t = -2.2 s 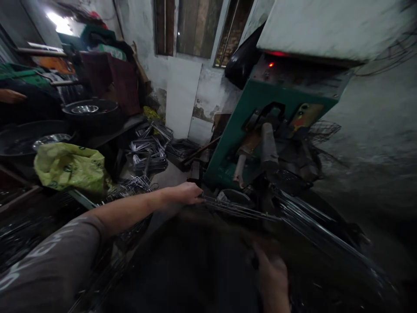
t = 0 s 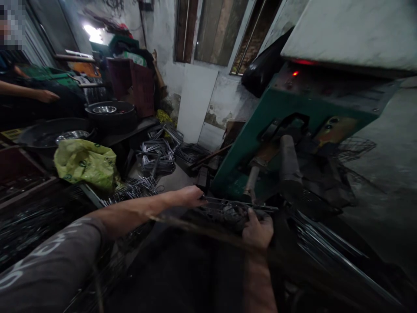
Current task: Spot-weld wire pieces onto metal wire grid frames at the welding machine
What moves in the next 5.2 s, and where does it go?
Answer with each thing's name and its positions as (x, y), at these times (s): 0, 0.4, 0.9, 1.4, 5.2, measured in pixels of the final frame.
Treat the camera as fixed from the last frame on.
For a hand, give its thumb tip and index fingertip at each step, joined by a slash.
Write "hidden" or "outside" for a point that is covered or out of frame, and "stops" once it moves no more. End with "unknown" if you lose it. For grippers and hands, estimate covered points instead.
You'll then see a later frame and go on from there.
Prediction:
metal wire grid frame: (236, 209) (236, 207) (238, 208) (246, 206) (245, 206)
left hand: (206, 203)/(199, 202) (208, 203)/(199, 203) (212, 204)/(205, 203) (217, 205)/(208, 204) (215, 205)/(209, 204)

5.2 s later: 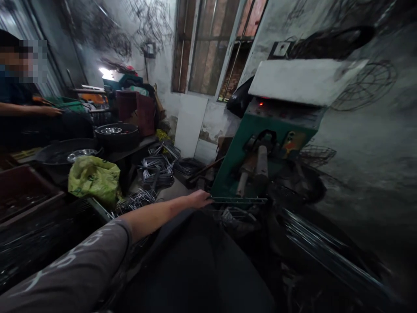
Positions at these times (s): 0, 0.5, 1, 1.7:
metal wire grid frame: (237, 202) (248, 211) (255, 218) (254, 209)
left hand: (213, 203)/(208, 204) (222, 205)/(218, 205) (233, 212)/(229, 212) (233, 207)/(228, 209)

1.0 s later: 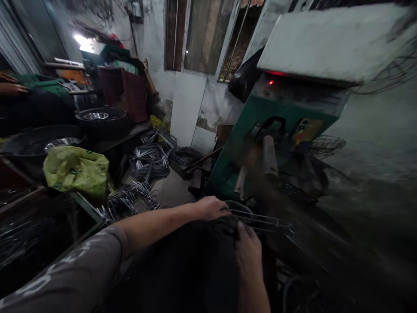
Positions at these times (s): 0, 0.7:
metal wire grid frame: (254, 221) (254, 210)

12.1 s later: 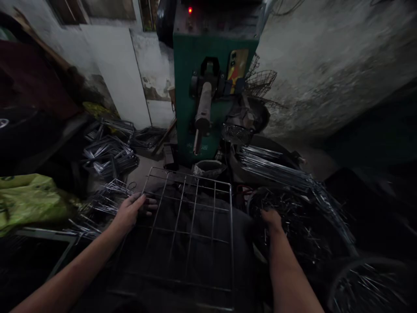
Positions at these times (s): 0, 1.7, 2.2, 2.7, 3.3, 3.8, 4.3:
metal wire grid frame: (182, 237) (179, 233) (177, 235) (176, 235) (172, 232) (176, 230) (178, 227)
left hand: (149, 195)/(149, 197) (148, 199)/(154, 195) (146, 201)/(153, 196) (146, 201)/(153, 196) stops

